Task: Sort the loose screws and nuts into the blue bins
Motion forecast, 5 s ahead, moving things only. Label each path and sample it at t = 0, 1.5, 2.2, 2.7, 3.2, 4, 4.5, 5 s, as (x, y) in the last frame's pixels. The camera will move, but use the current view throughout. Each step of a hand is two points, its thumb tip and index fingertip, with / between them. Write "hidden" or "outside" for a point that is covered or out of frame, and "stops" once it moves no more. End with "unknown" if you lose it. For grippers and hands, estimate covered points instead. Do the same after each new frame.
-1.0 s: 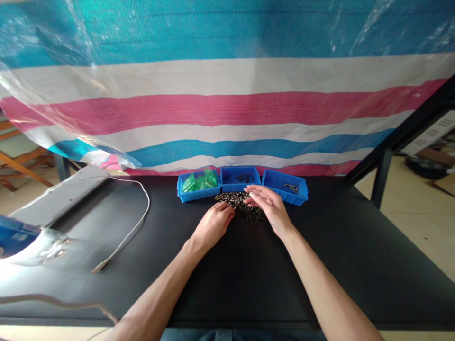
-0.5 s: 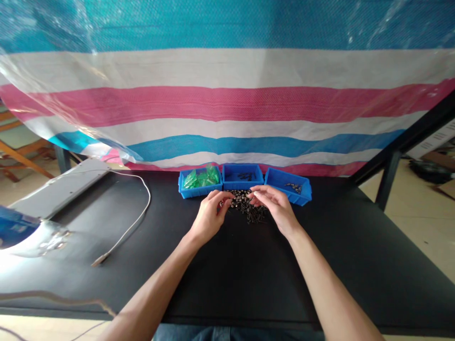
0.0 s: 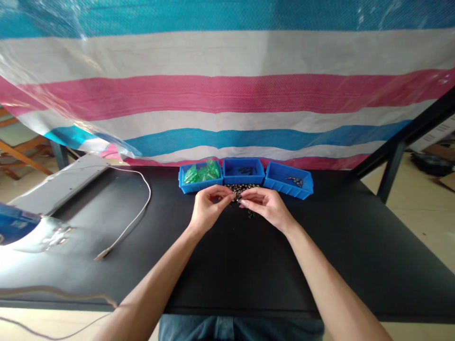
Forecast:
small black screw: (237, 197) (240, 196) (247, 197) hidden hidden hidden hidden hidden
left hand: (237, 195)/(232, 195) (235, 194)/(236, 191) (240, 203)/(239, 201) (249, 214)/(253, 210) (239, 207)/(238, 212) (239, 209)/(243, 208) (238, 203)/(241, 204) (240, 200)/(236, 189)
right hand: (241, 203)/(241, 197) (243, 198)/(241, 193) (247, 197)/(245, 195) (252, 188)/(251, 172) (261, 202)/(254, 192) (247, 210)/(249, 197) (251, 199)/(251, 193) (246, 204)/(245, 198)

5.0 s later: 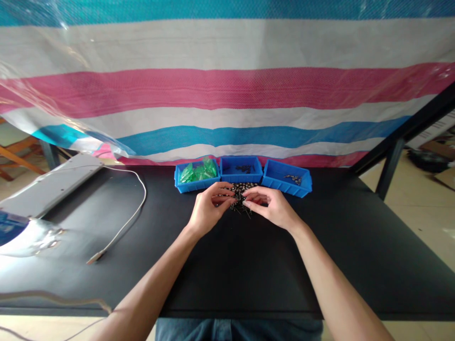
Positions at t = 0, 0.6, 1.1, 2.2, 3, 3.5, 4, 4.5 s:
small black screw: (237, 199) (239, 203) (239, 206) (247, 188) hidden hidden hidden hidden
left hand: (237, 199)/(233, 188) (236, 202)/(230, 195) (238, 204)/(232, 197) (231, 200)/(229, 195) (234, 208)/(236, 202) (231, 206)/(235, 206) (233, 198)/(231, 197) (238, 198)/(234, 198)
right hand: (243, 203)/(242, 197) (243, 205)/(243, 204) (242, 211)/(240, 206) (248, 190)/(246, 187) (248, 189)/(244, 184) (249, 189)/(246, 180) (243, 195)/(241, 190) (242, 200)/(241, 199)

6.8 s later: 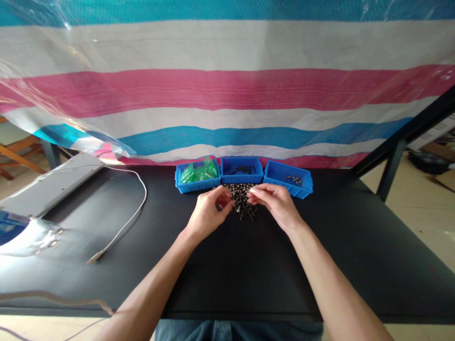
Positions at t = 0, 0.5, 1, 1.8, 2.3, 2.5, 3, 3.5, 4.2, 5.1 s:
small metal nut: hidden (241, 215) (241, 215) (242, 215) (241, 204) (241, 202) (246, 201) (276, 177) hidden hidden
left hand: (234, 203)/(232, 200) (224, 211)/(230, 208) (233, 208)/(230, 202) (241, 215)/(245, 214) (242, 205)/(242, 206) (242, 201)/(238, 202) (238, 199)/(239, 201) (229, 207)/(233, 204) (232, 200)/(233, 202) (235, 200)/(236, 200)
right hand: (251, 190)/(249, 192) (256, 187)/(256, 189) (245, 199)/(244, 196) (248, 190)/(250, 167) (244, 202)/(242, 197) (242, 208)/(241, 201) (245, 202)/(246, 197) (276, 174)/(280, 173) (259, 183)/(260, 180) (247, 197)/(244, 184)

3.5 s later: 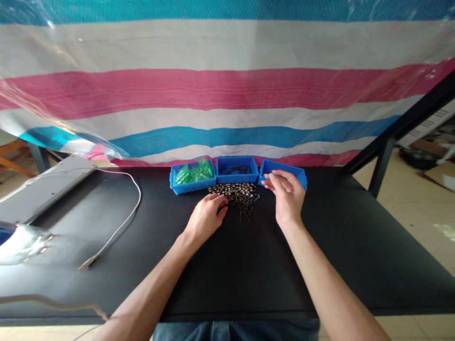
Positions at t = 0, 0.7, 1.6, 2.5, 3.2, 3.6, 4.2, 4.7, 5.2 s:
left hand: (225, 207)/(229, 204) (227, 200)/(228, 202) (230, 200)/(232, 200) (225, 201)/(229, 202) (232, 204)/(230, 200) (227, 206)/(231, 207) (225, 204)/(229, 206) (232, 199)/(227, 199) (227, 210)/(229, 205)
right hand: (270, 173)/(274, 172) (254, 182)/(255, 179) (241, 196)/(239, 184) (243, 192)/(241, 184) (244, 190)/(240, 191) (246, 187)/(244, 175) (245, 188)/(241, 183) (236, 203)/(233, 198) (249, 185)/(244, 174)

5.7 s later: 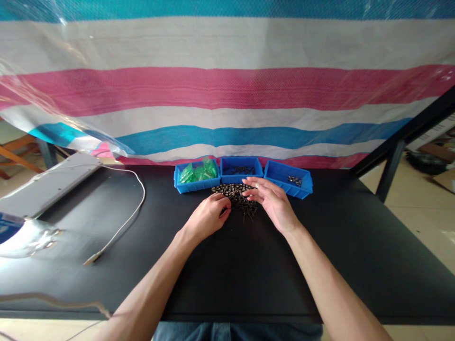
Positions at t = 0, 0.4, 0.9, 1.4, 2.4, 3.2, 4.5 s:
left hand: (228, 208)/(231, 211) (230, 200)/(231, 203) (233, 202)/(230, 199) (230, 207)/(234, 203) (228, 207)/(230, 200) (230, 204)/(231, 194) (227, 210)/(234, 209)
right hand: (256, 184)/(248, 180) (257, 184)/(249, 181) (240, 206)/(238, 199) (247, 195)/(248, 172) (244, 197)/(241, 193) (236, 209)/(234, 204) (249, 191)/(244, 184)

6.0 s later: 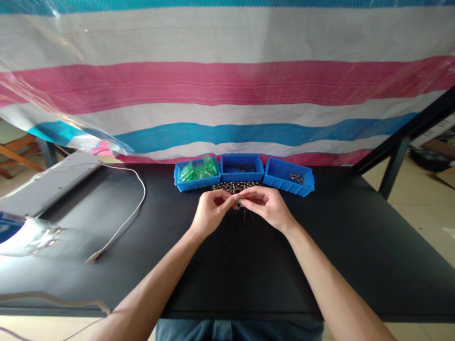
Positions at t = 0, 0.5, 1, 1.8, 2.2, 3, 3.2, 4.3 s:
small black screw: (238, 197) (245, 189) hidden hidden hidden hidden hidden hidden
small black screw: hidden hidden hidden hidden hidden hidden (237, 203) (246, 197)
left hand: (241, 194)/(236, 205) (233, 198)/(234, 202) (238, 208)/(242, 202) (236, 200)/(230, 195) (239, 202)/(232, 197) (234, 208)/(236, 211) (234, 208)/(237, 208) (240, 204)/(237, 203)
right hand: (240, 203)/(239, 197) (245, 195)/(244, 185) (249, 189)/(249, 170) (241, 201)/(239, 196) (242, 200)/(241, 198) (251, 185)/(246, 178) (251, 185)/(245, 180) (245, 195)/(246, 202)

